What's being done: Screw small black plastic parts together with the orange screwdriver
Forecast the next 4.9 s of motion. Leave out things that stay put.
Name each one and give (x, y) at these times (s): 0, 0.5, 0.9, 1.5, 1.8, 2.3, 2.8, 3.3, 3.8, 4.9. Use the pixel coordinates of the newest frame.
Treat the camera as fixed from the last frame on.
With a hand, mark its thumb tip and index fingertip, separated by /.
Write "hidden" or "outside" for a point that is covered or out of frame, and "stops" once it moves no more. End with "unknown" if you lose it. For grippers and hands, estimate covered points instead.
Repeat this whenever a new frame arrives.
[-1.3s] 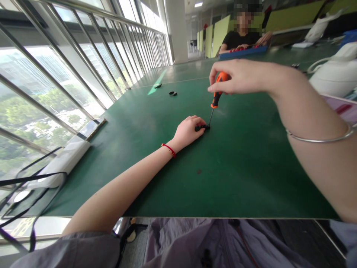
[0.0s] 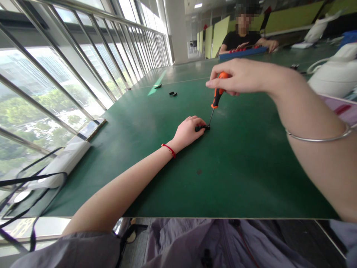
left hand: (202, 130)/(206, 128) (202, 130)/(206, 128) (202, 130)/(206, 128) (202, 130)/(206, 128) (202, 130)/(206, 128) (202, 130)/(206, 128) (202, 130)/(206, 128) (204, 129)/(198, 130) (203, 130)/(206, 127) (204, 128)/(206, 128)
right hand: (210, 88)/(217, 90) (216, 92)/(213, 85) (213, 91)/(215, 88) (211, 92)/(216, 87) (212, 90)/(216, 88) (215, 92)/(211, 77) (212, 90)/(215, 89) (212, 87)/(217, 87) (211, 88)/(215, 88) (209, 86)/(213, 91)

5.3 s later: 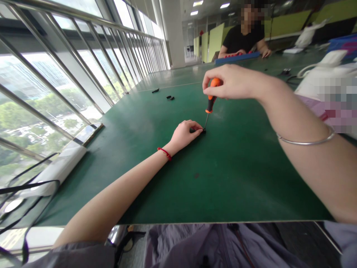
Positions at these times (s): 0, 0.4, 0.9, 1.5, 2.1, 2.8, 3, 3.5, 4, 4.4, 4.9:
orange and black screwdriver: (211, 99) (211, 99) (219, 109) (228, 123) (231, 129) (230, 126) (231, 130) (227, 125) (231, 131) (230, 130) (229, 127)
right hand: (206, 95)/(207, 95) (207, 97)/(205, 92) (208, 103)/(218, 108) (222, 129)/(227, 116) (225, 128)/(229, 124) (226, 129)/(228, 120) (222, 129)/(227, 126) (223, 131)/(225, 116) (223, 129)/(227, 120) (221, 130)/(224, 124) (222, 130)/(226, 114)

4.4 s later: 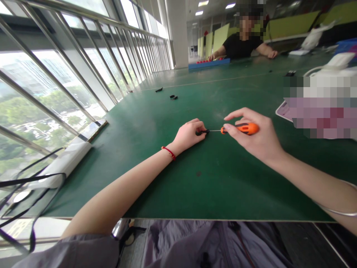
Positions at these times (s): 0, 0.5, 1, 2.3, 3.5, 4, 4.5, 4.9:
orange and black screwdriver: (233, 130) (233, 127) (233, 125) (235, 131) (216, 130) stops
slim black plastic arm: (200, 132) (200, 133) (200, 133) (200, 133) (211, 130) (211, 130) (209, 132) (209, 134)
right hand: (225, 129)/(228, 123) (226, 130)/(230, 113) (227, 127)/(232, 113) (227, 127)/(229, 133) (211, 132)/(210, 130) (211, 134)/(211, 131) stops

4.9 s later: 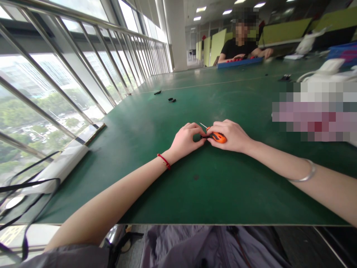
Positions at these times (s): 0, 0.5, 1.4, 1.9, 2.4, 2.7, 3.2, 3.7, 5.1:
small black plastic block: (202, 137) (199, 135) (105, 141) (103, 142) (103, 142) (103, 142) hidden hidden (199, 144)
slim black plastic arm: (207, 137) (195, 135) hidden hidden (165, 135) (199, 140) (201, 139) (202, 135) (206, 132)
left hand: (205, 140)/(205, 138) (197, 138)/(197, 138) (105, 141)/(103, 140) (103, 140)/(98, 142) (165, 136)/(165, 136) (197, 143)/(197, 143) (134, 129)/(126, 124) unknown
right hand: (210, 139)/(209, 136) (212, 136)/(209, 134) (208, 142)/(205, 140) (208, 142)/(205, 140) (205, 141)/(203, 138) (203, 143)/(202, 139) (206, 141)/(204, 140) (208, 137)/(207, 136) (209, 135)/(208, 134)

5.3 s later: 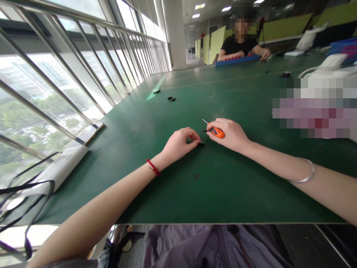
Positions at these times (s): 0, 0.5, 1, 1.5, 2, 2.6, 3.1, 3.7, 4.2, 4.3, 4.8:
small black plastic block: (201, 144) (201, 144) (201, 144) (201, 144) (204, 147) (116, 127) (108, 135) stops
slim black plastic arm: (206, 131) (207, 131) (205, 133) (200, 137) (197, 148) hidden hidden hidden hidden hidden hidden
left hand: (198, 141)/(199, 143) (197, 142)/(197, 144) (198, 138)/(198, 137) (198, 139)/(199, 138) (200, 150)/(203, 151) (117, 129)/(114, 128) (107, 133)/(104, 133) stops

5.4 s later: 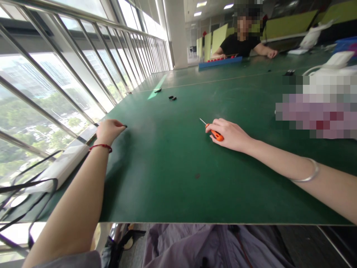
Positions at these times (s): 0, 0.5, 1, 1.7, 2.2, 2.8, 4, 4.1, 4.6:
orange and black screwdriver: (213, 132) (226, 124) (232, 122) (228, 124) (228, 123) (225, 118) (217, 98) (216, 98) (220, 98)
small black plastic block: (125, 127) (205, 125) (204, 127) (204, 127) (204, 127) (206, 127) stops
left hand: (128, 128)/(125, 128) (204, 128)/(205, 128) (202, 129)/(203, 128) (201, 128)/(203, 128) (202, 128)/(203, 128) (204, 130)/(205, 129) stops
right hand: (213, 137)/(208, 134) (217, 125)/(219, 121) (223, 119)/(228, 124) (220, 121)/(225, 124) (220, 120)/(225, 124) (216, 113)/(222, 119) (211, 92)/(212, 89) (210, 92)/(213, 89) (212, 92)/(216, 93)

